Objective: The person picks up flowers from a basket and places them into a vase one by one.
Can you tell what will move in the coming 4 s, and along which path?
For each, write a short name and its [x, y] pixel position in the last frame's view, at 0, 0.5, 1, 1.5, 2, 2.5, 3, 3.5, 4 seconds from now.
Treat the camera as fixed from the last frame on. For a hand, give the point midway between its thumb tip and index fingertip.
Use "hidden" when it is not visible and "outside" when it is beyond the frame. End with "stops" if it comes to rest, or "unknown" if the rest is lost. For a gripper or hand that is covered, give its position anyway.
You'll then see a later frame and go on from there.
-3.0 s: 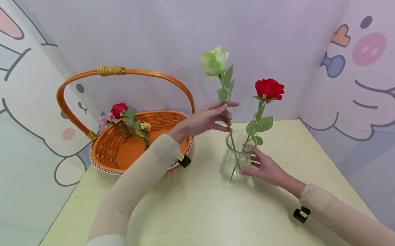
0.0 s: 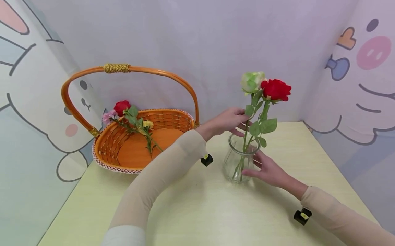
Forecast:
pale green rose: [250, 111] [248, 111] [248, 110] [246, 111] [240, 112] stops
left hand: [254, 118] [250, 114] [250, 109] [248, 105] [243, 105] [223, 114] [174, 115] [136, 114] [136, 123]

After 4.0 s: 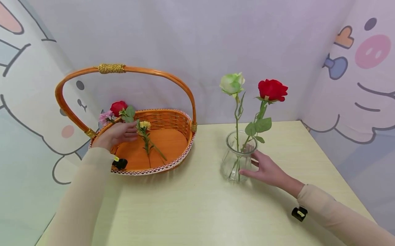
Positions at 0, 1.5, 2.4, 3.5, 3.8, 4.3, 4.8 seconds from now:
red rose: [130, 120] [130, 120] [133, 120] [136, 118] [136, 118] [136, 117] [139, 114]
left hand: [133, 124] [133, 124] [136, 123] [137, 123] [136, 122] [136, 120] [139, 117]

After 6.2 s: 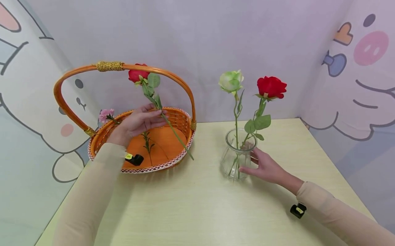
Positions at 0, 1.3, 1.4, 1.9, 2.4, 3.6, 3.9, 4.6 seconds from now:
red rose: [155, 100] [168, 103] [167, 102] [172, 103] [179, 104] [232, 100] [240, 99] [243, 105]
left hand: [159, 110] [177, 115] [179, 114] [186, 113] [197, 118] [236, 114] [240, 116] [241, 121]

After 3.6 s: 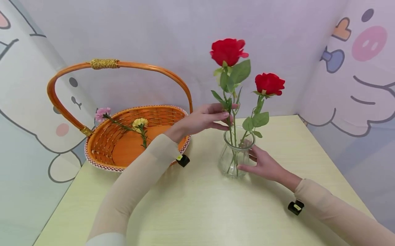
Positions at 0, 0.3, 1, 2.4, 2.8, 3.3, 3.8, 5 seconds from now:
red rose: [230, 98] [238, 97] [241, 103] [242, 107] stops
left hand: [234, 112] [238, 113] [239, 119] [242, 127] [240, 126] [237, 122] [213, 117] [131, 112]

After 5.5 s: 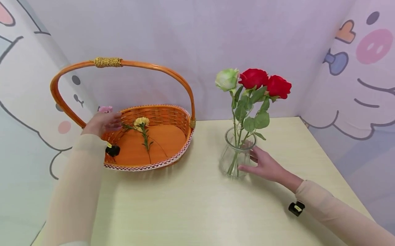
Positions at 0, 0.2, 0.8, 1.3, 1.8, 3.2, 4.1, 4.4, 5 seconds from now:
pink carnation: [125, 126] [125, 126] [125, 126] [127, 123] [127, 123] [128, 112] [144, 105] [149, 106] [157, 105]
left hand: [120, 114] [118, 118] [126, 122] [129, 121] [129, 120] [128, 109] [143, 104] [148, 106] [157, 106]

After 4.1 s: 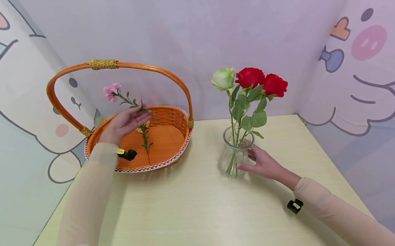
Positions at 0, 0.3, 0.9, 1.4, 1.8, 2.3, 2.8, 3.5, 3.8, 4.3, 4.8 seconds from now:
pink carnation: [139, 107] [144, 108] [151, 106] [156, 106] [162, 103] [175, 102] [186, 100] [203, 101] [208, 101] [212, 101] [217, 104]
left hand: [140, 105] [145, 107] [154, 107] [162, 108] [165, 103] [181, 104] [196, 104] [215, 104] [220, 108] [226, 110] [229, 112]

